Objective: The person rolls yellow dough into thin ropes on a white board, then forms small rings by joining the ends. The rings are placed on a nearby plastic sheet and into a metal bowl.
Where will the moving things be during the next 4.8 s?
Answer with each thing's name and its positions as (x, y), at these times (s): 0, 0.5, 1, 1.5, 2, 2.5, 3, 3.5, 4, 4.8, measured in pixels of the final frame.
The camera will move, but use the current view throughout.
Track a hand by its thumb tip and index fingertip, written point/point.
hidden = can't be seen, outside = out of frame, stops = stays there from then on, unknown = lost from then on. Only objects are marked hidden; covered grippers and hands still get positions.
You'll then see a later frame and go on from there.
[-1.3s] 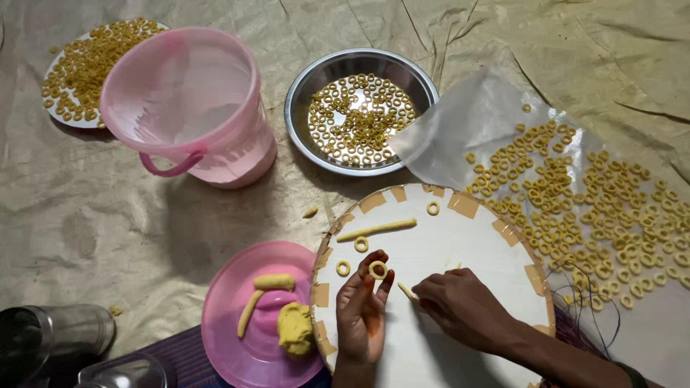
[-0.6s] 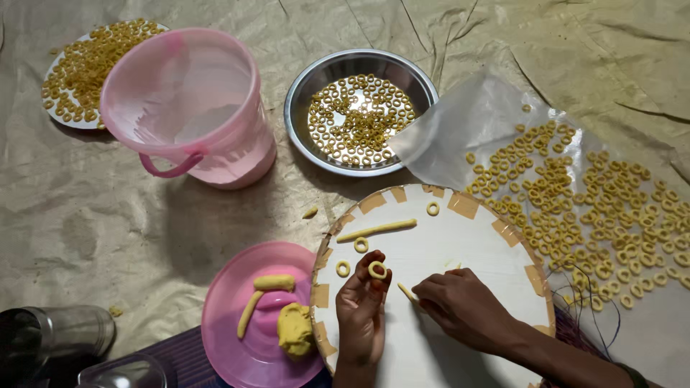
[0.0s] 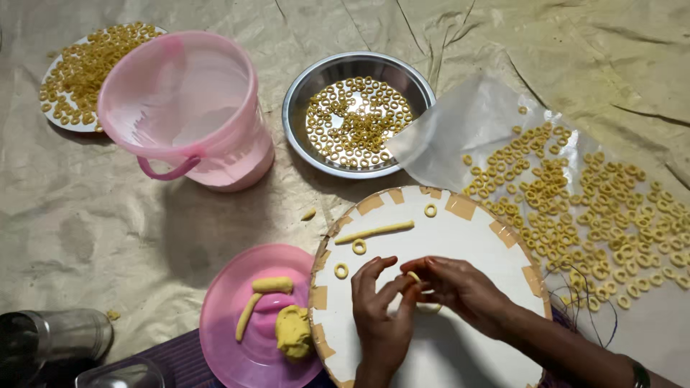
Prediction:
small yellow dough ring: (413, 277) (435, 245) (444, 209) stops
thin yellow dough rope: (428, 309) (428, 309) (428, 309) (412, 304) (425, 292) (418, 286) (422, 292) (445, 315) (436, 292) (431, 315)
small yellow dough ring: hidden hidden hidden hidden hidden hidden hidden (424, 285) (414, 280) (396, 272)
left hand: (414, 292)/(411, 279) (416, 290)/(410, 280) (384, 281)/(383, 271) (385, 279)/(389, 267) (415, 290)/(421, 293) (407, 283)/(418, 288) (413, 284)/(419, 275) (410, 299)/(422, 282) (413, 292)/(410, 280) (390, 278)/(398, 264)
right hand: (430, 261)/(406, 271) (444, 246)/(432, 235) (447, 262)/(443, 244) (422, 312)/(420, 300) (432, 284)/(426, 281) (424, 292)/(416, 288) (423, 303)/(412, 297) (432, 311)/(426, 310) (435, 296)/(432, 289) (426, 312)/(424, 300)

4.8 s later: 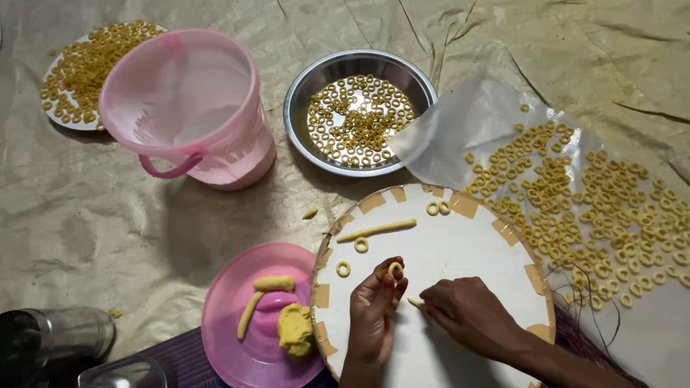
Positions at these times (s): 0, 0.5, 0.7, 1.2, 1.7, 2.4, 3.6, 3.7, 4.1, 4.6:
small yellow dough ring: (396, 271) (391, 270) (396, 271) (421, 285) (421, 280) (421, 288) (424, 281) (421, 282) (419, 281) (415, 281)
left hand: (390, 276)/(398, 263) (388, 281)/(393, 265) (391, 274)/(405, 277) (417, 291)/(418, 284) (412, 284)/(418, 279) (420, 293)/(420, 286) (419, 289)/(419, 274) (419, 290)/(414, 272) (419, 290)/(413, 279) (414, 287)/(417, 274)
right hand: (426, 310)/(423, 299) (429, 307)/(422, 296) (431, 283)/(420, 264) (428, 290)/(418, 282) (431, 287)/(419, 274) (431, 289)/(424, 282) (434, 284)/(430, 274) (434, 286)/(430, 275) (435, 283)/(427, 267) (433, 281)/(423, 266)

